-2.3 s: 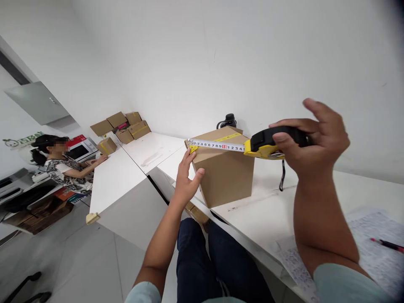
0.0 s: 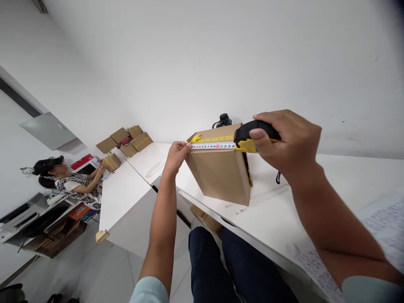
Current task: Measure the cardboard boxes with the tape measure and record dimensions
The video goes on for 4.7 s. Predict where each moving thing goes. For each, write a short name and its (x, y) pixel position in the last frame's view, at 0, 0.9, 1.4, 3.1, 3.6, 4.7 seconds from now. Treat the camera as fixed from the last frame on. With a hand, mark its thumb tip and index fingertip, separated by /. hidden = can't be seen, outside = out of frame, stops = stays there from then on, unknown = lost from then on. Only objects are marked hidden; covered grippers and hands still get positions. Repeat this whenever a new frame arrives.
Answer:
cardboard box with yellow tape: (220, 167) (218, 168) (219, 168) (209, 151) stops
yellow and black tape measure: (254, 137) (258, 140) (253, 138) hidden (356, 86) outside
left hand: (193, 145)/(187, 146) (189, 139)/(189, 147) (191, 147)/(182, 137) (337, 181)/(337, 132) (295, 164)/(286, 148) (288, 160)/(286, 148)
right hand: (250, 129)/(251, 124) (260, 120)/(256, 122) (251, 126)/(253, 117) unknown

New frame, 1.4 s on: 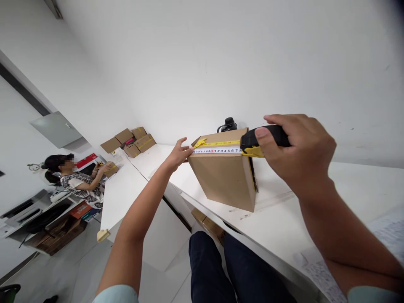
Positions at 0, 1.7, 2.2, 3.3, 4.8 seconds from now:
cardboard box with yellow tape: (224, 171) (215, 153) stops
yellow and black tape measure: (262, 141) hidden (370, 93) outside (349, 94)
left hand: (196, 148)/(188, 139) (350, 188)/(351, 138) (303, 170)/(294, 153) (296, 165)/(294, 153) (293, 159)/(317, 166)

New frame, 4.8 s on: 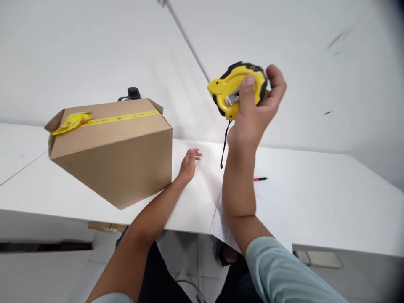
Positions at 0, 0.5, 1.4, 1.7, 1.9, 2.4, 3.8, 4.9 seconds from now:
yellow and black tape measure: (237, 89) (209, 152) (213, 173) (213, 174) (212, 174) (212, 172) (208, 179) (207, 178)
red and black pen: (260, 179) (260, 179) (267, 168) (301, 195) (291, 193) (291, 190) stops
left hand: (191, 147)/(199, 149) (192, 139)/(207, 149) (211, 157)/(212, 159) (212, 156)/(215, 160) (213, 155)/(215, 161) (211, 152)/(206, 155) (214, 152)/(214, 167) (209, 150)/(216, 165)
right hand: (252, 71)/(265, 61) (211, 144)/(222, 141) (269, 171)/(266, 170) (276, 179)/(282, 185) (274, 176)/(268, 184) (266, 178)/(265, 190) (267, 176)/(265, 190) (270, 178)/(267, 190)

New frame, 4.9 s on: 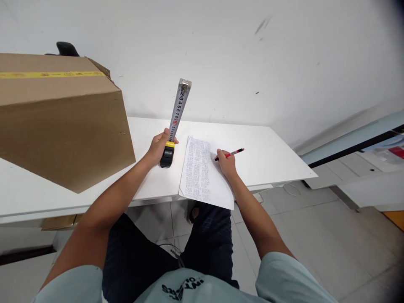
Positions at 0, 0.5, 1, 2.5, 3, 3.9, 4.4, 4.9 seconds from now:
yellow and black tape measure: (167, 154) (168, 154) (167, 154) (167, 153) (167, 154) (162, 153) (154, 178) (165, 162)
red and black pen: (230, 154) (231, 155) (231, 154) (231, 155) (230, 156) (201, 148) (203, 157) (208, 179)
sheet of paper with handwriting: (206, 173) (206, 173) (206, 173) (206, 173) (206, 173) (206, 173) (198, 185) (187, 199)
left hand: (166, 127)/(175, 142) (165, 125)/(175, 142) (164, 125)/(175, 143) (170, 130)/(170, 134) (168, 135)/(165, 139) (164, 138)/(157, 144) (150, 159)/(146, 164) (130, 92)/(112, 113)
right hand: (218, 150)/(216, 160) (219, 150)/(218, 160) (219, 148)/(218, 159) (220, 148)/(221, 160) (219, 149)/(221, 161) (211, 151)/(210, 142) (200, 163)/(200, 150) (158, 188)/(180, 144)

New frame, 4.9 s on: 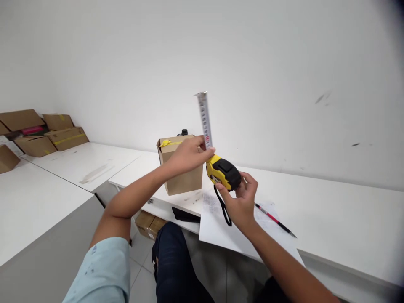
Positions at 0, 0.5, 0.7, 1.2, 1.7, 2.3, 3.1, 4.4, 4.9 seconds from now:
cardboard box with yellow tape: (181, 173) (181, 166) (185, 165) (183, 164) (186, 162) stops
yellow and black tape measure: (223, 173) (206, 140) (208, 137) (202, 135) (209, 133) (216, 133) (212, 132) (221, 135) (221, 135)
left hand: (214, 146)/(207, 151) (165, 148)/(162, 142) (175, 160)/(170, 149) (175, 154)/(172, 149) (183, 156)/(181, 145) (181, 151)/(180, 150) (180, 149)/(176, 143) (183, 136)/(180, 141) (181, 135)/(179, 140)
right hand: (218, 184)/(235, 169) (207, 141)/(204, 132) (208, 131)/(206, 127) (191, 142)/(203, 125) (203, 138)/(211, 124) (212, 137)/(219, 124) (207, 135)/(215, 117) (209, 131)/(221, 127) (211, 130)/(220, 128)

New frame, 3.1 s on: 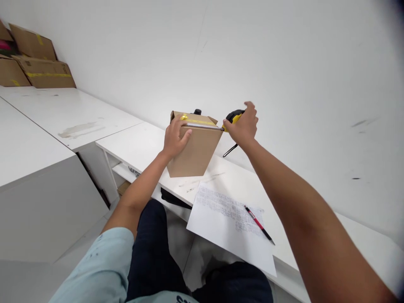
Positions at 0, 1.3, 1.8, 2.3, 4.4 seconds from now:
cardboard box with yellow tape: (194, 146) (195, 148) (194, 147) (192, 147) (184, 170)
yellow and black tape measure: (235, 120) (239, 127) (240, 126) (233, 125) (238, 138)
left hand: (192, 129)/(188, 121) (196, 114)/(189, 119) (194, 113)/(188, 118) (189, 112)/(183, 118) (158, 150)/(156, 149)
right hand: (225, 122)/(243, 104) (228, 118)/(242, 117) (234, 118)/(244, 118) (223, 120)/(232, 116) (244, 131)/(244, 127)

